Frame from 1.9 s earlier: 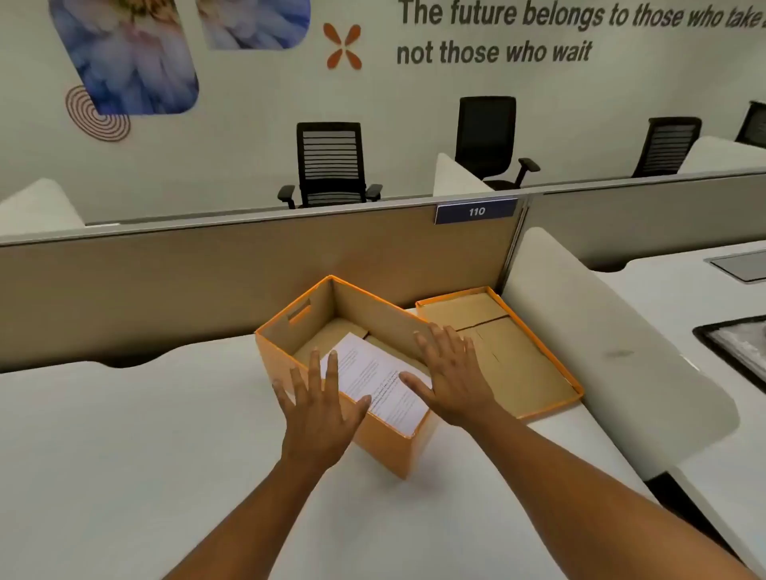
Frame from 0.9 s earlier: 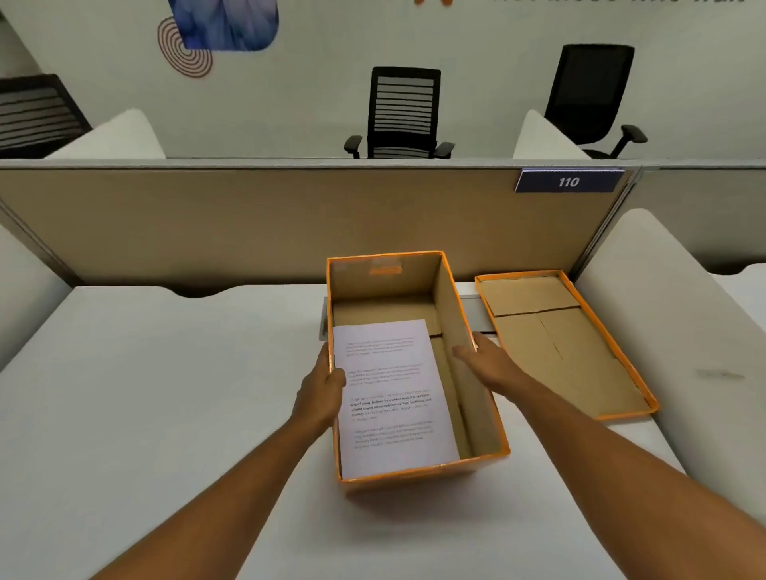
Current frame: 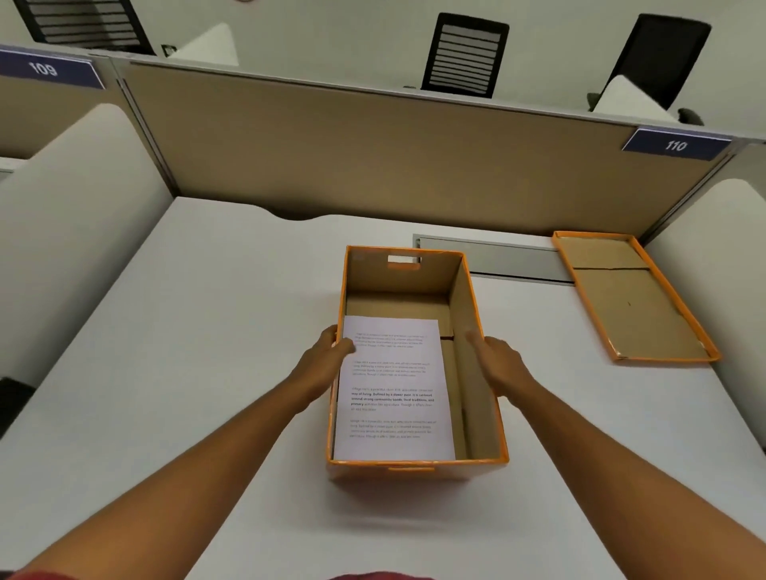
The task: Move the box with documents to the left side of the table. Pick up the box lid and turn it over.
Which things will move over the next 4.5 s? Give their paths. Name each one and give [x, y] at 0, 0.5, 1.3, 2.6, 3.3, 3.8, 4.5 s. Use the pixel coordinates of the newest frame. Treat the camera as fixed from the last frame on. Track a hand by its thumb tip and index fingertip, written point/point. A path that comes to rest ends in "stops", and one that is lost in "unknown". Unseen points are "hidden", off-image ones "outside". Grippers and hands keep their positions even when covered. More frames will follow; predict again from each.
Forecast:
orange cardboard box with documents: [410, 365] [410, 387] [406, 384] [325, 392] stops
orange box lid: [631, 295] [631, 295] [631, 295] [631, 295] [607, 334] [587, 345] [576, 348]
left hand: [352, 337]/[348, 320] [342, 333]/[343, 326] [333, 338]/[332, 327] [590, 365]/[576, 332] [596, 371]/[579, 350] [598, 404]/[582, 384] [620, 390]/[594, 382]
right hand: [469, 326]/[472, 351] [481, 351]/[463, 381] [475, 355]/[462, 390] [604, 355]/[614, 341] [603, 393]/[594, 385] [671, 381]/[685, 373] [693, 346]/[683, 356]

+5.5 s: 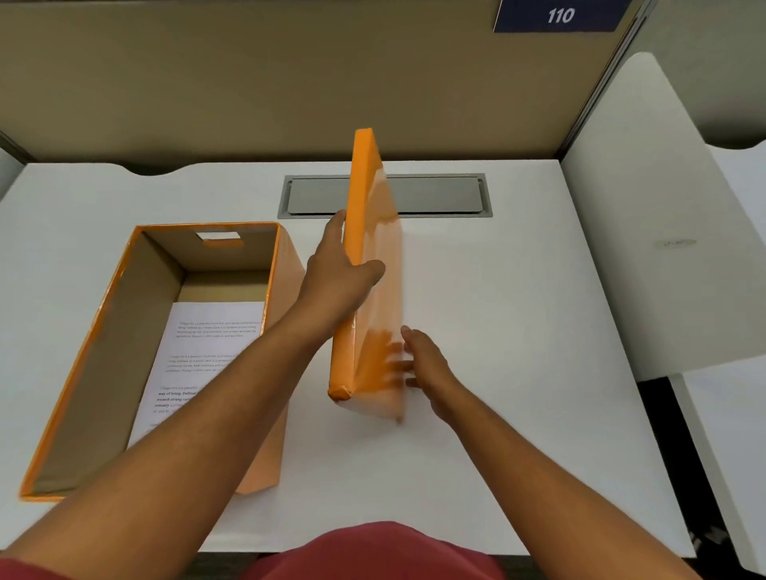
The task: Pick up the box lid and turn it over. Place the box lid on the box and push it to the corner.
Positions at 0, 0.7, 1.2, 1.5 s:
orange box lid: [372, 277] [220, 282] [163, 352] [167, 356]
left hand: [380, 259]/[345, 208] [117, 252]/[114, 236] [65, 330]/[74, 308] [78, 335]/[93, 317]
right hand: [406, 326]/[402, 335] [305, 303]/[328, 294] [224, 367]/[259, 351] [218, 366]/[253, 352]

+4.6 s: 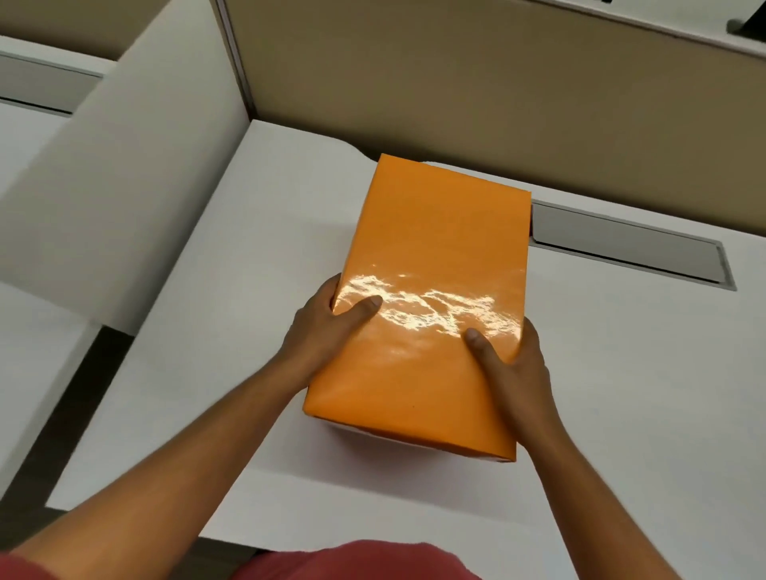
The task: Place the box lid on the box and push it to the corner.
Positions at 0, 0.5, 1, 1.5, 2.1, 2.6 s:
orange cardboard box with documents: hidden [294, 370] [277, 330] [268, 307] [255, 249] [257, 238]
orange box lid: [429, 301] [307, 255] [287, 219] [271, 189] [256, 137] [254, 130]
left hand: [377, 290]/[361, 274] [254, 243]/[246, 235] [235, 203]/[222, 193] [268, 224]/[265, 191] [251, 166]/[249, 136] [251, 151]/[244, 117]
right hand: [476, 328]/[508, 308] [343, 268]/[388, 255] [317, 227]/[367, 220] [267, 242]/[291, 201] [245, 179]/[270, 149] [261, 156]/[283, 125]

